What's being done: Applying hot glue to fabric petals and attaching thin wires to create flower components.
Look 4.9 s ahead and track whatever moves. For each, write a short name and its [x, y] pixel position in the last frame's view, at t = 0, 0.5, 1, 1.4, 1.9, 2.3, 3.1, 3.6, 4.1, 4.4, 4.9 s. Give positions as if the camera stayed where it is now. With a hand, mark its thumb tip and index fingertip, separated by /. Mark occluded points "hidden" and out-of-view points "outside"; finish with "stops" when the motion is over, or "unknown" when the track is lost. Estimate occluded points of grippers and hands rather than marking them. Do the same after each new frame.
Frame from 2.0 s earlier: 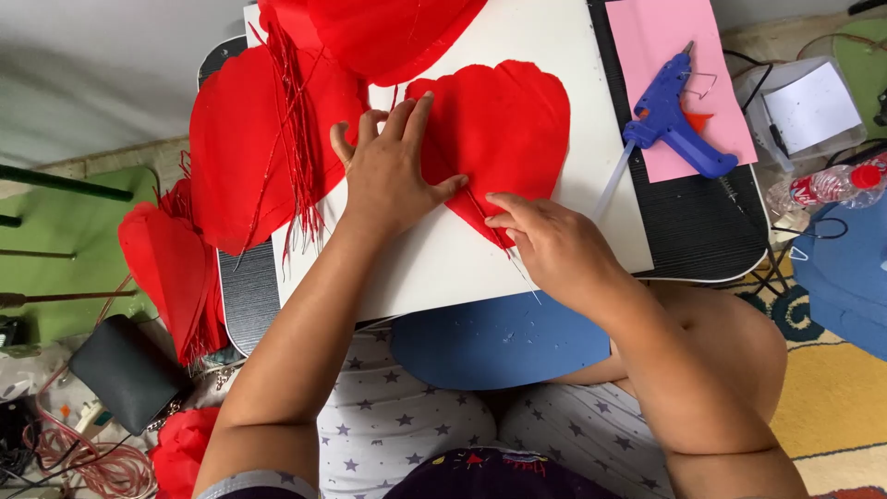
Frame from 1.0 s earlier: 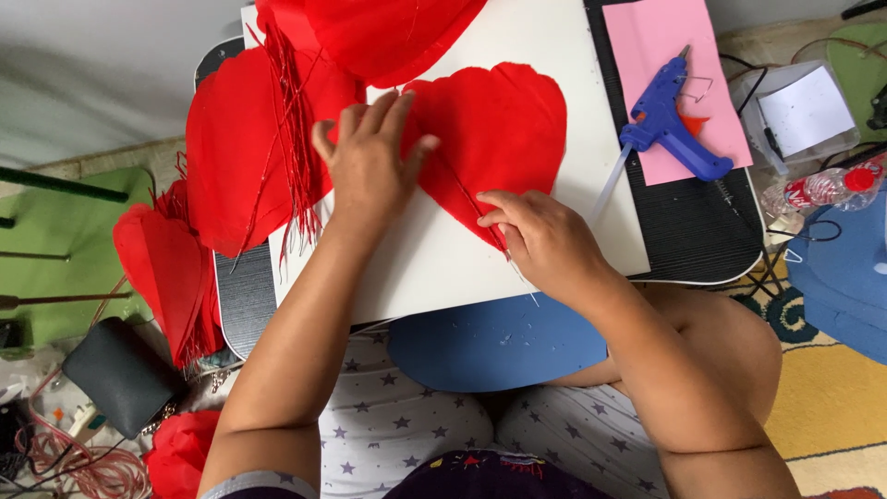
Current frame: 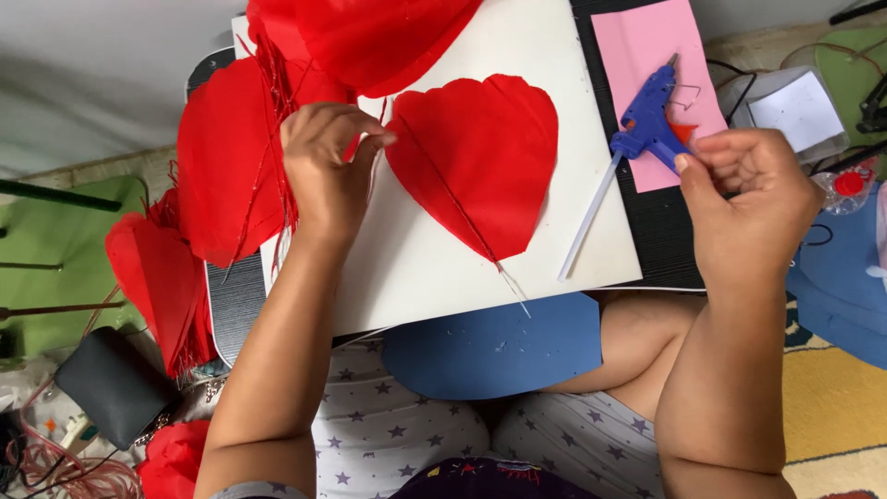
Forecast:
red fabric petal with wire rib: [477, 162] [464, 166] [482, 202] [482, 202] [482, 202] [535, 200] [507, 198] [506, 185] [498, 176] [489, 178] [489, 178]
blue hot glue gun: [651, 123] [651, 123] [651, 123] [651, 123] [651, 123] [651, 123] [651, 123] [655, 130] [676, 117] stops
left hand: [394, 133]/[382, 136] [374, 132]/[390, 135] [432, 208]/[475, 195] [442, 218]/[481, 195] [464, 218]/[490, 195] [489, 227]/[486, 206] [434, 205]/[415, 197] [507, 218]/[496, 144] [483, 142]/[458, 152] [291, 203]/[286, 170] [360, 230]/[328, 225]
right hand: [687, 153]/[705, 145] [589, 196]/[584, 190] [488, 198]/[493, 189] [506, 185]/[508, 189] [506, 190]/[505, 195] [632, 165]/[623, 178] [704, 296]/[704, 291] [675, 187]/[700, 158] [717, 153]/[730, 129] [755, 137]/[760, 127] [607, 196]/[605, 200]

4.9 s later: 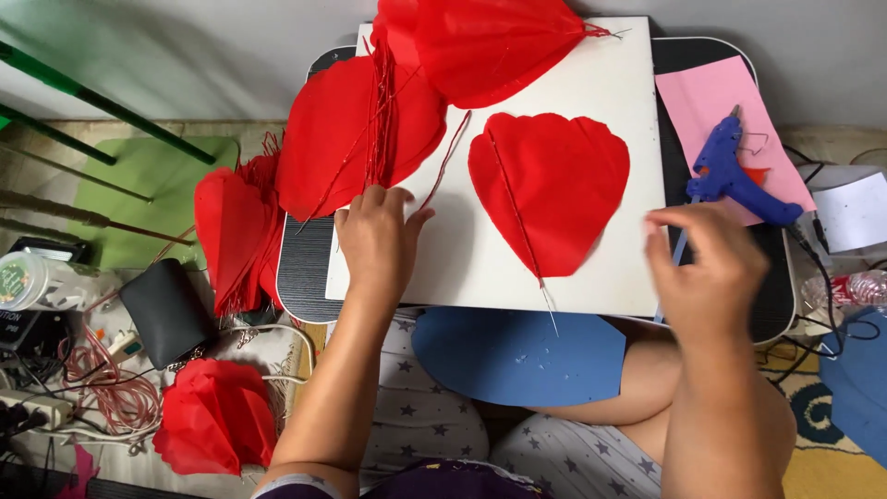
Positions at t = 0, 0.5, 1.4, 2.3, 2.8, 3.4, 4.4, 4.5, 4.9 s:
thin red wrapped wire: [431, 194] [431, 194] [431, 194] [431, 194] [429, 187] [605, 275] [605, 329] [604, 330] [596, 309]
blue petal-shaped template sheet: [517, 356] [517, 356] [519, 355] [524, 404] [531, 406] stops
left hand: [431, 208]/[406, 196] [522, 311]/[582, 290] [473, 395]/[512, 355] [504, 464]/[520, 429] [410, 196]/[408, 200] [544, 301]/[546, 300] [599, 351]/[633, 317] [595, 351]/[636, 315] [590, 337]/[617, 299]
right hand: [660, 216]/[658, 219] [546, 333]/[553, 320] outside/[878, 411] [771, 332]/[759, 342] [746, 278]/[746, 277] [694, 239]/[672, 231] [660, 264]/[645, 285] [652, 268]/[644, 290] [719, 257]/[633, 250]

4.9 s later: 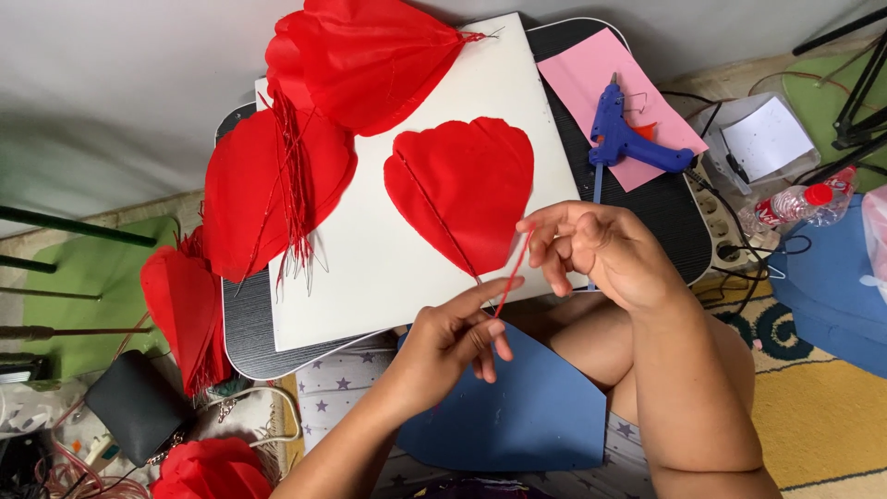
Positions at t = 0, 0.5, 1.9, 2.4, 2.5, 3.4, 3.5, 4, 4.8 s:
thin red wrapped wire: [504, 297] [512, 296] [525, 297] [529, 293] [535, 294] [529, 300] [524, 300] [529, 305] [523, 293]
left hand: [503, 325]/[522, 282] [508, 321]/[528, 305] [510, 335]/[524, 310] [516, 333]/[534, 305] [517, 336]/[536, 308] [526, 335]/[543, 313] [522, 335]/[541, 315] [528, 343]/[544, 321] [515, 334]/[529, 312]
right hand: [580, 223]/[523, 233] [541, 243]/[535, 243] [561, 213]/[551, 225] [557, 216]/[551, 228] [554, 218]/[548, 231] [536, 225]/[529, 232] [541, 227]/[527, 227] [531, 246]/[533, 228] [572, 215]/[546, 208]

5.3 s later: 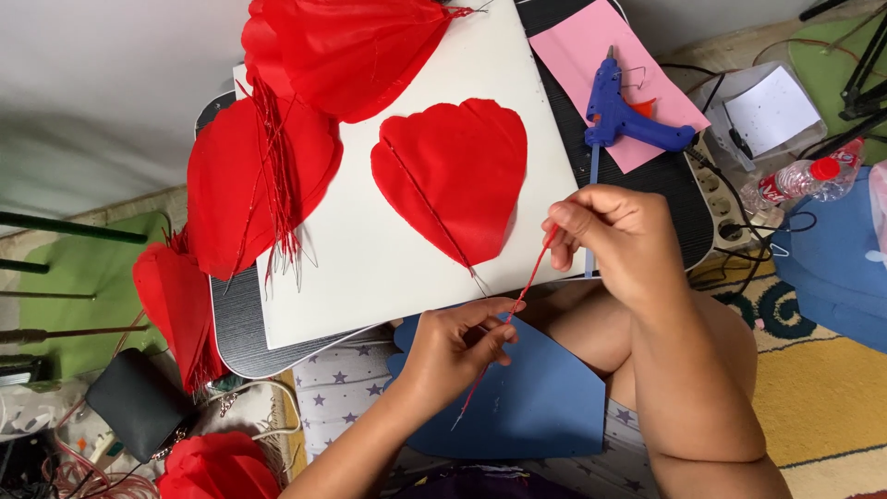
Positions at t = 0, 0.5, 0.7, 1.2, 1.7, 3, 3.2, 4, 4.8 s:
thin red wrapped wire: [518, 304] [528, 291] [505, 276] [556, 238] [565, 228] [560, 195] [566, 191] [555, 173] [544, 173]
left hand: [509, 331]/[516, 307] [514, 327]/[520, 304] [508, 306]/[513, 281] [521, 349]/[530, 322] [515, 345]/[533, 315] [506, 319]/[510, 304] [502, 314]/[504, 299] [510, 331]/[530, 307] [502, 311]/[521, 321]
right hand: [551, 205]/[550, 232] [564, 187]/[555, 212] [541, 202]/[521, 214] [574, 180]/[563, 190] [593, 161]/[578, 173] [532, 242]/[529, 255] [531, 242]/[528, 250] [524, 231]/[520, 240] [502, 288]/[500, 256]

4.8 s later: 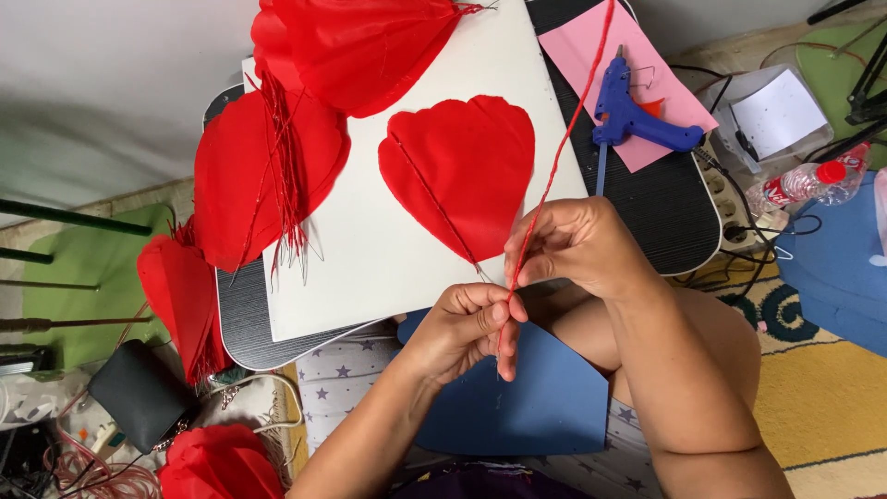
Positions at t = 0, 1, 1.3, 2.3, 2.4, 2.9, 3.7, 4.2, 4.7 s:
thin red wrapped wire: [554, 169] [572, 200] [569, 210] [580, 228] [581, 221] [562, 236] [551, 265] [459, 230] [434, 155]
left hand: [510, 306]/[528, 316] [511, 305]/[521, 304] [496, 345]/[517, 339] [506, 326]/[512, 319] [506, 326]/[512, 319] [519, 328]/[523, 304] [517, 318]/[535, 307] [470, 244]/[479, 231] [445, 158]/[445, 147]
right hand: [511, 283]/[509, 252] [557, 201]/[548, 230] [560, 200]/[544, 225] [593, 176]/[577, 206] [593, 178]/[577, 203] [586, 181]/[567, 188] [597, 175]/[582, 200] [557, 197]/[524, 194] [472, 259]/[466, 262]

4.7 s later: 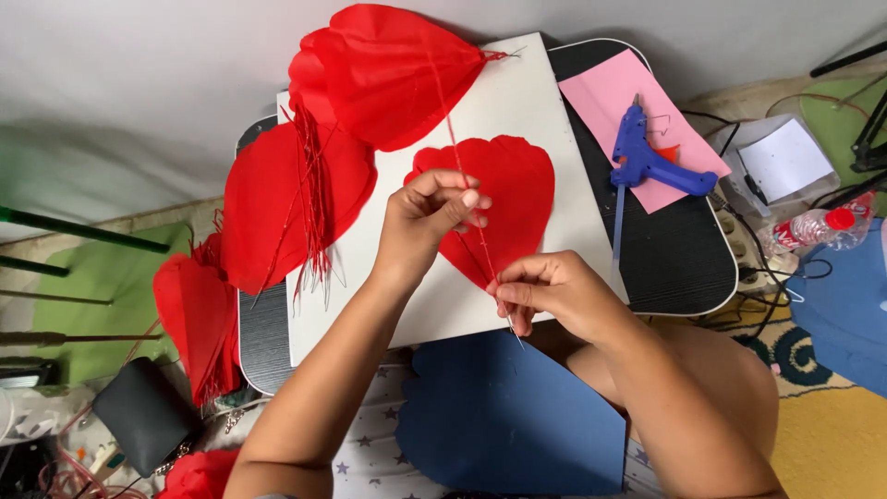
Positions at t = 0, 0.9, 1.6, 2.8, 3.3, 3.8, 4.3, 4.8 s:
red fabric petal with wire rib: [488, 205] [473, 206] [467, 209] stops
thin red wrapped wire: [467, 191] [531, 214] [508, 235] [517, 231] stops
left hand: [479, 195]/[478, 185] [482, 235]/[484, 198] [508, 253]/[493, 185] [512, 255]/[502, 188] [519, 262]/[504, 185] [518, 262]/[504, 184] unknown
right hand: [499, 291]/[492, 294] [540, 316]/[537, 303] [518, 318]/[521, 314] [529, 315]/[526, 295] [532, 323]/[527, 302] stops

